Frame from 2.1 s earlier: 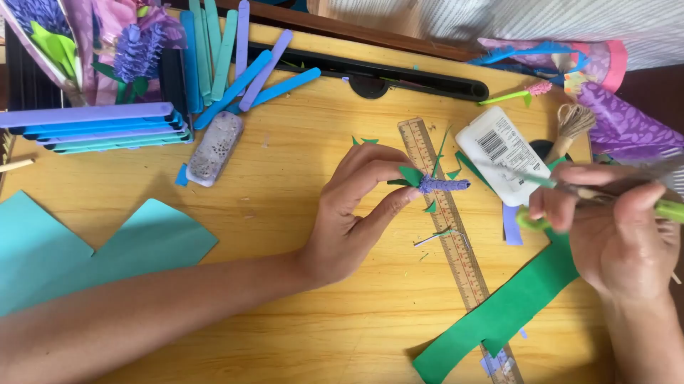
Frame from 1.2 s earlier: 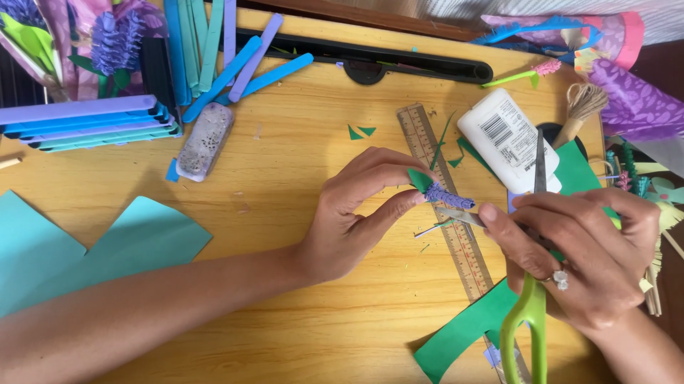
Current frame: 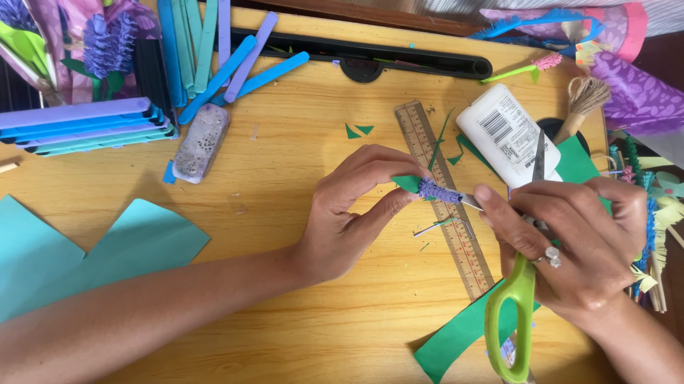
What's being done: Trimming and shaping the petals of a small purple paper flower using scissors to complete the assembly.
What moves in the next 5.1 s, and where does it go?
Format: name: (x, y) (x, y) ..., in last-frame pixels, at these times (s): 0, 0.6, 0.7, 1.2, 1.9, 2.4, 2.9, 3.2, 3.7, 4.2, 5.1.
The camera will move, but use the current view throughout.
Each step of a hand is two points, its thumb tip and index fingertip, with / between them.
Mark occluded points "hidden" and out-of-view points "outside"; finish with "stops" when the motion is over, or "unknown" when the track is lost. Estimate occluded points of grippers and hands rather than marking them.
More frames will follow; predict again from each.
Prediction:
green-handled scissors: (532, 225) (532, 224) (532, 223) (519, 225) (513, 217) (515, 216) (512, 218) (511, 217) (510, 217) (508, 221) (516, 221)
right hand: (492, 196)/(479, 196) (491, 192)/(477, 195) (485, 192)/(479, 196) (487, 209)/(479, 197) (473, 207)/(473, 200) (472, 205)/(474, 200) (481, 204)/(474, 192) (476, 206)/(470, 193) stops

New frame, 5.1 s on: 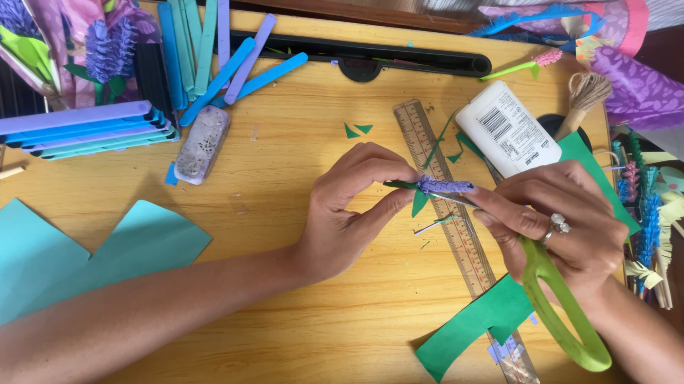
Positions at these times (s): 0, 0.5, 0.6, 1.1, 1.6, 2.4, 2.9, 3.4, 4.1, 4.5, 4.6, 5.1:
small purple paper flower with green leaves: (430, 186) (428, 180) (426, 178) (426, 181) (430, 179) (427, 182) (431, 181) (430, 178) (426, 165) (430, 159) stops
green-handled scissors: (515, 218) (516, 216) (520, 216) (525, 219) (520, 222) (516, 216) (505, 217) (511, 218) (520, 210) (520, 209) (523, 204) (513, 199)
left hand: (414, 190)/(417, 180) (411, 177)/(410, 170) (409, 176)/(408, 169) (413, 179)/(411, 173) (416, 185)/(414, 179) (418, 190)/(411, 186) (425, 199)/(413, 195) (425, 200)/(409, 192) (422, 188)/(419, 183) (417, 181)/(423, 171) stops
right hand: (474, 204)/(471, 200) (472, 204)/(476, 196) (480, 199)/(476, 200) (486, 201)/(475, 197) (487, 197)/(468, 195) (480, 202)/(471, 189) (472, 205)/(466, 188) (471, 203)/(468, 191) (486, 192)/(486, 189) (489, 191)/(488, 186) (491, 188)/(491, 180) (484, 187)/(482, 174)

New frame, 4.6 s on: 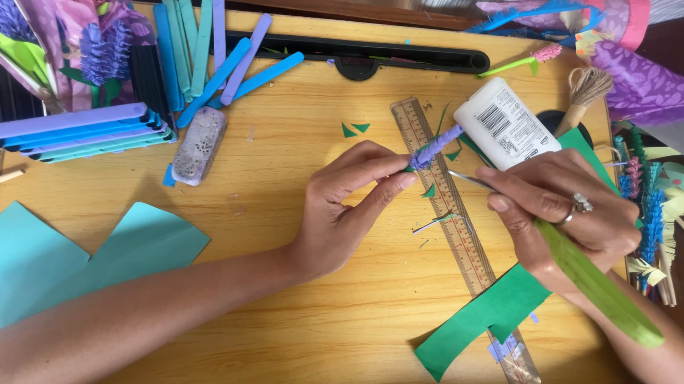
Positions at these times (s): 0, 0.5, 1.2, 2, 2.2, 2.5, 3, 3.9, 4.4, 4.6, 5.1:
small purple paper flower with green leaves: (426, 155) (428, 157) (434, 167) (433, 163) (432, 163) (433, 166) (435, 167) (431, 166) stops
green-handled scissors: (519, 202) (509, 197) (505, 200) (521, 208) (508, 199) (506, 199) (504, 204) (508, 202) (517, 211) (515, 220) (506, 202)
left hand: (409, 180)/(417, 165) (409, 182)/(419, 168) (417, 188)/(428, 171) (414, 188)/(423, 174) (416, 187)/(422, 174) (417, 190)/(421, 175) (418, 191)/(425, 178) (420, 192)/(419, 176) (421, 195)/(418, 176) (419, 191)/(413, 176) (420, 192)/(412, 180)
right hand: (487, 186)/(487, 178) (480, 185)/(478, 172) (473, 189)/(474, 176) (490, 204)/(486, 189) (479, 182)/(473, 175) (476, 188)/(475, 174) (477, 190)/(473, 175) (478, 184)/(472, 178) (486, 180)/(471, 181) (482, 204)/(470, 199) (477, 191)/(475, 178)

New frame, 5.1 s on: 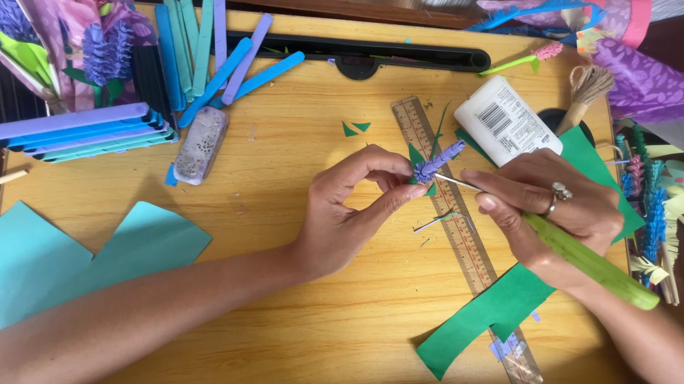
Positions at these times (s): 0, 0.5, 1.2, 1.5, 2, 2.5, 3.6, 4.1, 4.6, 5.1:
small purple paper flower with green leaves: (430, 169) (429, 169) (433, 169) (431, 169) (433, 169) (433, 168) (432, 170) (431, 168) (425, 152) (427, 164)
green-handled scissors: (507, 201) (505, 201) (510, 200) (507, 200) (509, 199) (515, 206) (511, 221) (513, 209) (507, 196) (502, 197)
right hand: (478, 190)/(476, 177) (479, 191)/(475, 176) (480, 182)/(475, 177) (477, 189)/(474, 182) (480, 184)/(475, 177) (482, 192)/(476, 185) (471, 195)/(458, 192) (480, 184)/(466, 185) (477, 181)/(478, 173) (474, 185)/(469, 176)

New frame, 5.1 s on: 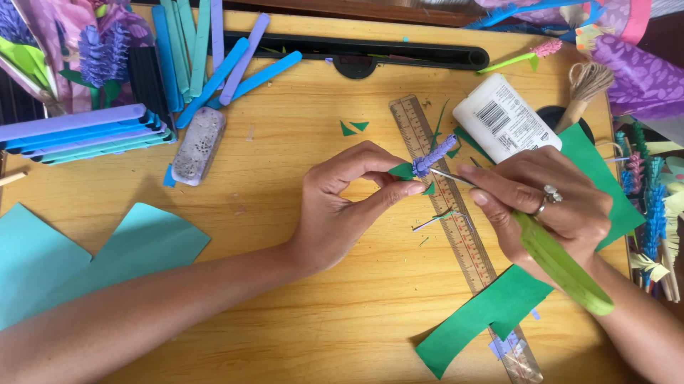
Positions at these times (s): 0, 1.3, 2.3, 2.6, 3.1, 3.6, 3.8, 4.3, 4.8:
small purple paper flower with green leaves: (424, 163) (427, 165) (428, 171) (428, 167) (427, 162) (413, 189) (417, 170) (422, 158) (430, 162)
green-handled scissors: (500, 195) (505, 196) (506, 211) (513, 215) (514, 192) (507, 201) (508, 197) (527, 187) (507, 193)
left hand: (421, 189)/(416, 179) (423, 197)/(408, 187) (422, 201)/(409, 191) (423, 200)/(407, 187) (417, 185)/(421, 169) (404, 179)/(411, 174) (415, 184)/(422, 173) (413, 183)/(421, 184) (415, 188)/(428, 185)
right hand: (472, 184)/(467, 175) (477, 181)/(468, 176) (468, 196)/(458, 182) (476, 200)/(470, 187) (484, 173)/(482, 166) (476, 191)/(476, 178) (478, 184)/(478, 170) (497, 175)/(495, 162) (475, 180)/(473, 165)

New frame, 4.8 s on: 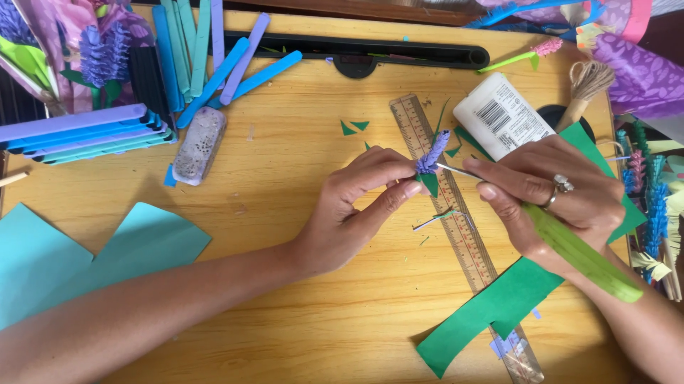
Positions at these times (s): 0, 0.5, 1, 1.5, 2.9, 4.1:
small purple paper flower with green leaves: (430, 161) (433, 166) (431, 164) (429, 164) (422, 153) (455, 192)
green-handled scissors: (507, 192) (504, 195) (521, 207) (508, 192) (500, 171) (473, 230)
left hand: (414, 187)/(427, 184) (419, 192)/(430, 175) (420, 193)/(430, 177) (419, 192)/(427, 179) (411, 181)/(421, 179) (434, 209)/(440, 201)
right hand: (475, 180)/(473, 164) (472, 180)/(468, 173) (483, 187)/(481, 195) (479, 181)/(476, 166) (483, 156)/(482, 144) (480, 200)/(477, 174)

